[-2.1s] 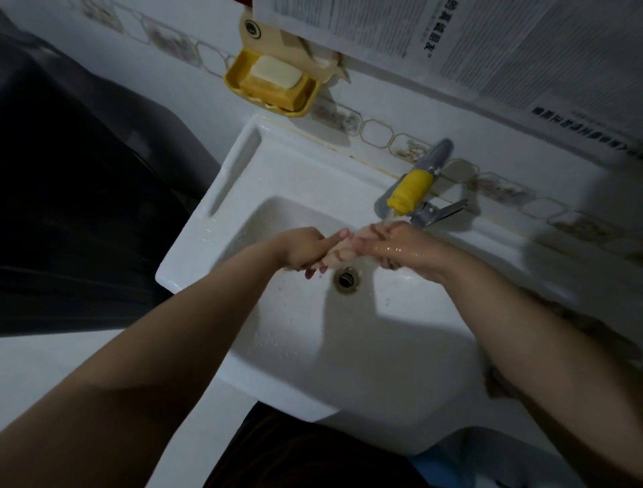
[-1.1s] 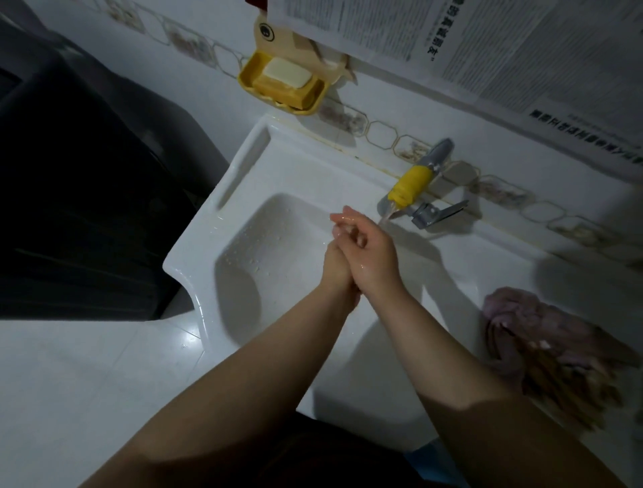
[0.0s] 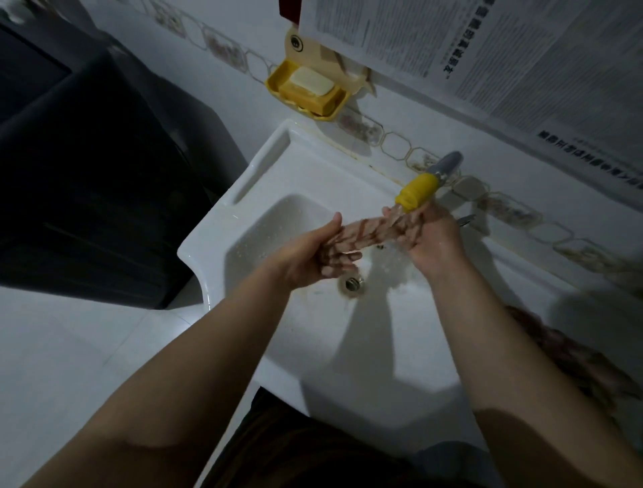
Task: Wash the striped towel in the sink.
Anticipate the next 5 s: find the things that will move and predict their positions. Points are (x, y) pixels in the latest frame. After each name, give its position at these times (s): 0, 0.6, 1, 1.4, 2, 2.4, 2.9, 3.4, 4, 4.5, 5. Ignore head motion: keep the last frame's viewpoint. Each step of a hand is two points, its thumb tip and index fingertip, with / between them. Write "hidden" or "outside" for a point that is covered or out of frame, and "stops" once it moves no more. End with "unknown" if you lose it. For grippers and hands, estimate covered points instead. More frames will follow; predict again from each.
pink striped towel: (370, 231) (362, 219) (378, 240) (376, 239) (372, 236) (383, 254) (413, 246) (358, 260) (364, 262) (367, 248) (318, 278)
left hand: (343, 213)/(362, 242) (313, 193)/(323, 203) (345, 220)/(381, 220) (407, 230)/(420, 217) (372, 246)/(381, 207) (388, 254)/(390, 243) (392, 255)/(398, 243) (316, 265)/(312, 225) (348, 267)/(347, 251) (322, 289)/(299, 293) (284, 222)/(355, 252)
right hand: (413, 194)/(403, 198) (399, 224)/(400, 232) (393, 202)/(395, 215) (429, 208)/(386, 203) (371, 194)/(367, 214) (393, 223)/(386, 246) (422, 217)/(464, 209) (386, 250)/(390, 247) (418, 285)/(414, 270) (431, 212)/(437, 213) (314, 303)/(313, 280)

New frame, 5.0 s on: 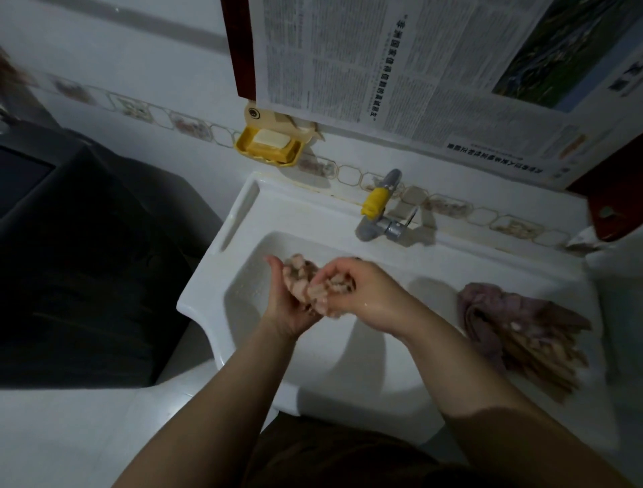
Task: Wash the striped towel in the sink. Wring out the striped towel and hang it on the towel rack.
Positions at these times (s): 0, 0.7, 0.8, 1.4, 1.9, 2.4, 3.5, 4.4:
pink striped towel: (316, 286) (320, 284) (316, 284) (334, 291) (363, 276) (383, 352) (409, 309) (430, 292)
left hand: (277, 249)/(339, 262) (329, 304)/(345, 295) (327, 306)/(342, 294) (322, 305)/(330, 275) (344, 275)/(338, 270) (424, 355)/(410, 371) (384, 274)/(399, 259) (454, 268)/(451, 301)
right hand: (320, 302)/(315, 283) (342, 273)/(323, 237) (344, 270)/(331, 230) (337, 296)/(344, 297) (350, 298)/(359, 289) (399, 301)/(389, 284) (371, 299)/(396, 303) (420, 275)/(429, 239)

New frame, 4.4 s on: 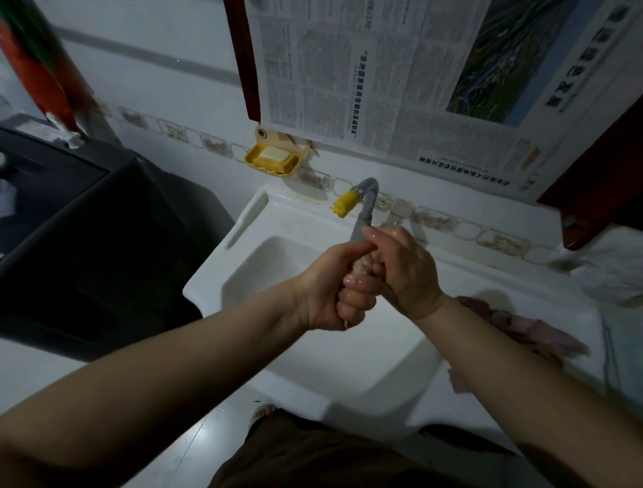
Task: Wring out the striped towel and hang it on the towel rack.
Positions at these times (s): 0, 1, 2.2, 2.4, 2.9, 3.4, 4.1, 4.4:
pink striped towel: (364, 268) (342, 289) (230, 210) (187, 217) (146, 159) (138, 159) (70, 22) (116, 41)
left hand: (383, 246)/(375, 272) (343, 278)/(358, 256) (192, 191)/(199, 203) (159, 169)/(174, 165) (86, 91)/(96, 92) (92, 120)/(104, 117) outside outside
right hand: (360, 255)/(366, 223) (335, 303)/(347, 301) (214, 166)/(219, 174) (152, 127)/(150, 136) (105, 74)/(108, 87) (103, 86)/(118, 93) outside outside

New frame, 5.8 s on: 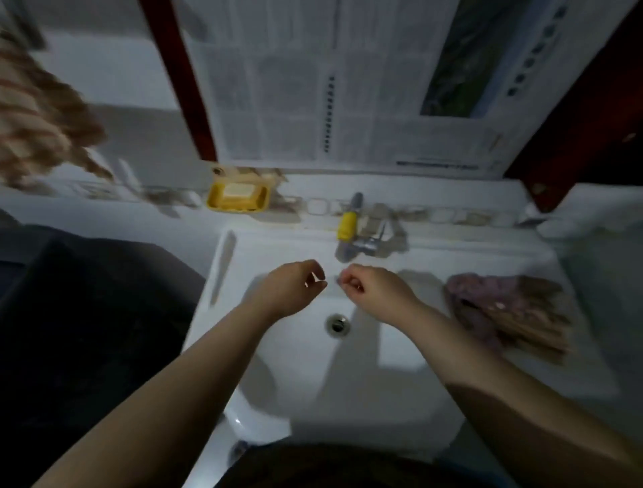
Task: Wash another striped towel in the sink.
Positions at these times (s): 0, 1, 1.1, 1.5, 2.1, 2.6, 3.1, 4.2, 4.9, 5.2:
tan striped towel: (530, 327) (563, 274) (557, 258) (379, 297) (345, 278) (358, 281) (355, 286) (348, 304) (344, 296) (347, 291)
left hand: (327, 279)/(324, 277) (438, 283)/(445, 290) (445, 265)/(451, 272) (356, 266)/(369, 271) (322, 254)/(343, 255) (334, 256)/(352, 259) (336, 257)/(351, 262) (327, 247)/(337, 259) (330, 253)/(345, 269) (333, 249)/(338, 271)
right hand: (347, 285)/(344, 284) (557, 235)/(549, 239) (544, 215)/(537, 218) (389, 268)/(398, 270) (376, 231)/(379, 235) (377, 233)/(378, 238) (362, 230)/(356, 258) (330, 240)/(333, 262) (331, 238)/(335, 258) (336, 240)/(341, 259)

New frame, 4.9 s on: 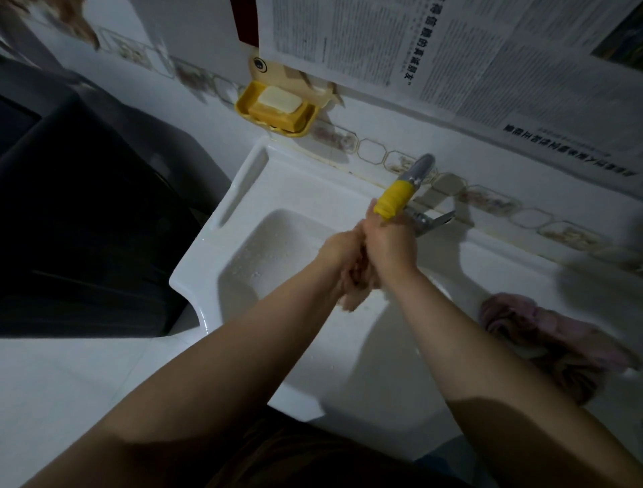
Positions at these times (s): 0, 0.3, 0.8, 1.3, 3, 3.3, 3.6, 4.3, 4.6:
tan striped towel: (359, 280) (364, 277) (340, 270) (355, 290) hidden (363, 287) (366, 282) (364, 258) (368, 278)
left hand: (363, 221)/(374, 245) (369, 218)/(362, 250) (367, 192)/(361, 223) (362, 214)/(370, 232) unknown
right hand: (371, 204)/(367, 230) (376, 209)/(373, 234) (352, 228)/(354, 237) (356, 212)/(355, 239) unknown

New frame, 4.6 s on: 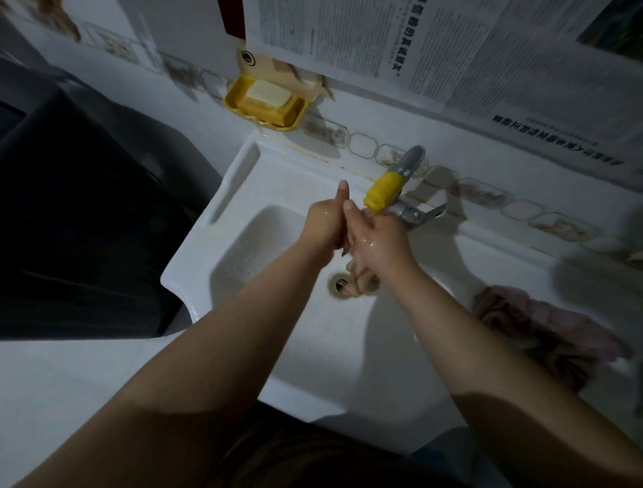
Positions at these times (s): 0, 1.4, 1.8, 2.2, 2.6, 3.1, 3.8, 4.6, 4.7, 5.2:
tan striped towel: (360, 272) (356, 265) (366, 253) (364, 277) (350, 276) (354, 259) (340, 277) (353, 259) (356, 259) (368, 252)
left hand: (347, 183)/(358, 223) (344, 219)/(358, 248) (344, 221)/(354, 231) (367, 218)/(375, 240) (361, 211)/(370, 227) (351, 193)/(350, 215) (347, 203)/(354, 230) (355, 203)/(355, 233) (362, 227)/(358, 250) (349, 215)/(359, 237)
right hand: (351, 197)/(353, 236) (371, 211)/(362, 211) (371, 209)/(364, 221) (373, 204)/(368, 224) (366, 202)/(359, 224) (351, 204)/(347, 226) (345, 204)/(353, 237) (354, 215)/(355, 235) (364, 207)/(362, 223) (378, 196)/(372, 206)

